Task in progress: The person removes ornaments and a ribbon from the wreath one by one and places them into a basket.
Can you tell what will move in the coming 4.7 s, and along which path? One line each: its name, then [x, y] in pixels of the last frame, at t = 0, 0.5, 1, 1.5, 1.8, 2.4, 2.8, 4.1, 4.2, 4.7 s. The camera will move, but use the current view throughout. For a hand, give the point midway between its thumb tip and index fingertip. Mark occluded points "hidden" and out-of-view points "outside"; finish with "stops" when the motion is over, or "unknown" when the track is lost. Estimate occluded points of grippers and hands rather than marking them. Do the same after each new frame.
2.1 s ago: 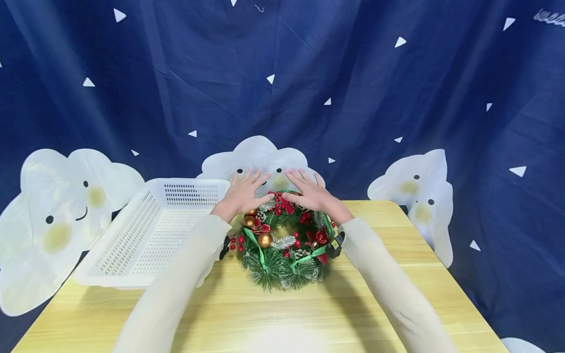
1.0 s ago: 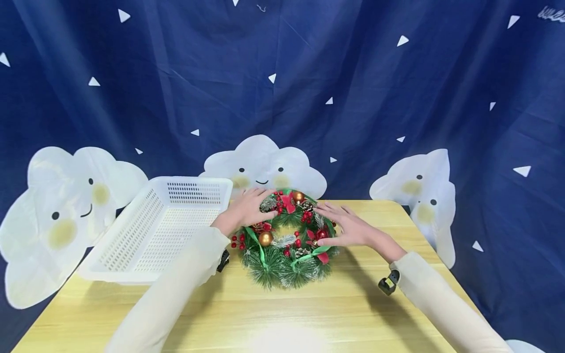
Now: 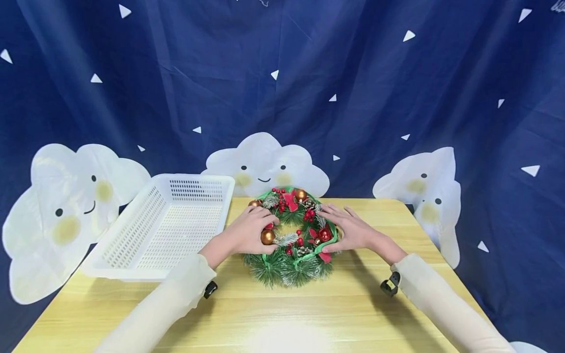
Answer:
gold ball ornament: [268, 236] [268, 237] [268, 234] [270, 228] [269, 211] [242, 174] [225, 171] [209, 194] [210, 196] [211, 203]
left hand: [275, 237] [270, 242] [270, 240] [272, 233] [273, 215] [247, 175] [228, 171] [210, 195] [211, 198] [211, 206]

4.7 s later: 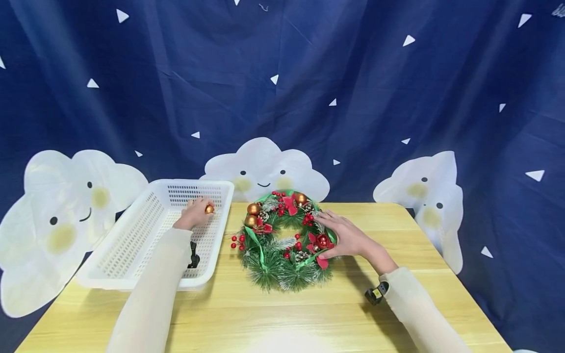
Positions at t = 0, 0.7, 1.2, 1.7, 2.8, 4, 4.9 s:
left hand: [210, 211] [211, 215] [212, 215] [210, 207] [242, 177] [257, 207] [257, 207]

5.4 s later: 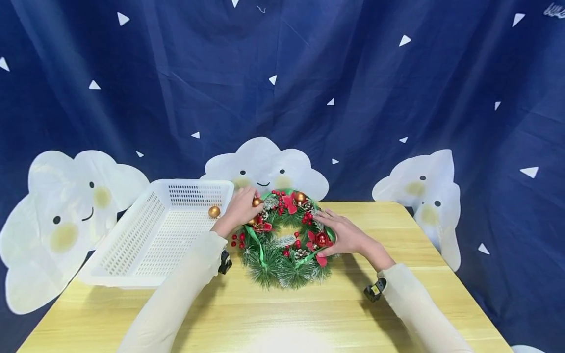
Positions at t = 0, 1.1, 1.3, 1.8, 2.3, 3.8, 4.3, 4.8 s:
gold ball ornament: [256, 202] [256, 193] [256, 189] [246, 179] [226, 175] [194, 199] [197, 206] [198, 211]
left hand: [259, 203] [259, 194] [259, 190] [249, 179] [229, 173] [193, 199] [196, 207] [199, 212]

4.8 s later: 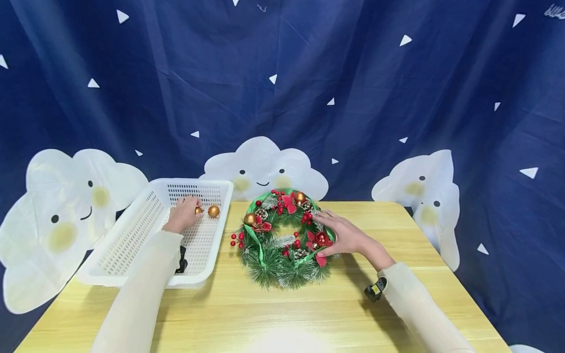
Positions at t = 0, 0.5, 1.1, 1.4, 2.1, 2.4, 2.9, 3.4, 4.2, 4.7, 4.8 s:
left hand: [198, 212] [197, 216] [198, 216] [199, 215] [202, 202] [210, 191] [229, 171] [256, 178] [258, 213] [256, 217] [255, 217]

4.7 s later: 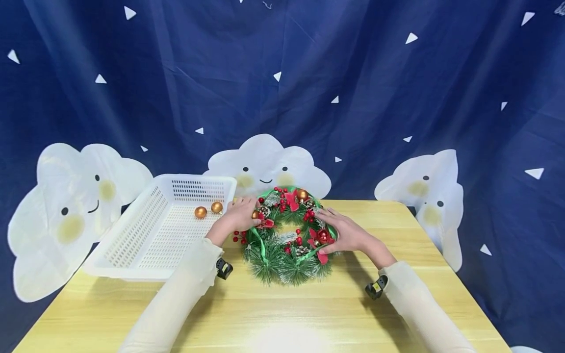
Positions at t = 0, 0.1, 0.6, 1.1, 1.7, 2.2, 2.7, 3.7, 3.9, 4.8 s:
gold ball ornament: [255, 215] [255, 215] [254, 214] [254, 214] [254, 210] [253, 201] [247, 190] [206, 175] [199, 177] [180, 193]
left hand: [259, 214] [258, 214] [257, 217] [256, 217] [259, 215] [257, 206] [250, 192] [208, 175] [200, 177] [181, 192]

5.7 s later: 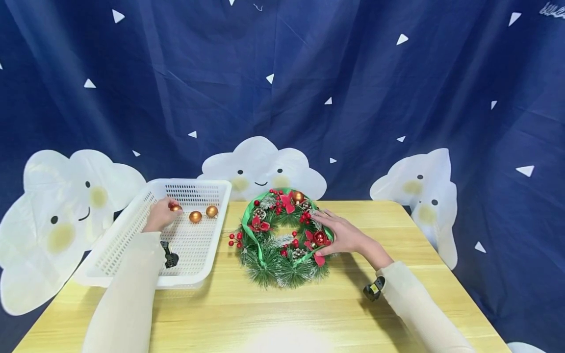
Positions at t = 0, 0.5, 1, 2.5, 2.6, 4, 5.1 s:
left hand: [176, 210] [176, 214] [176, 215] [188, 189] [191, 184] [309, 199] [324, 240]

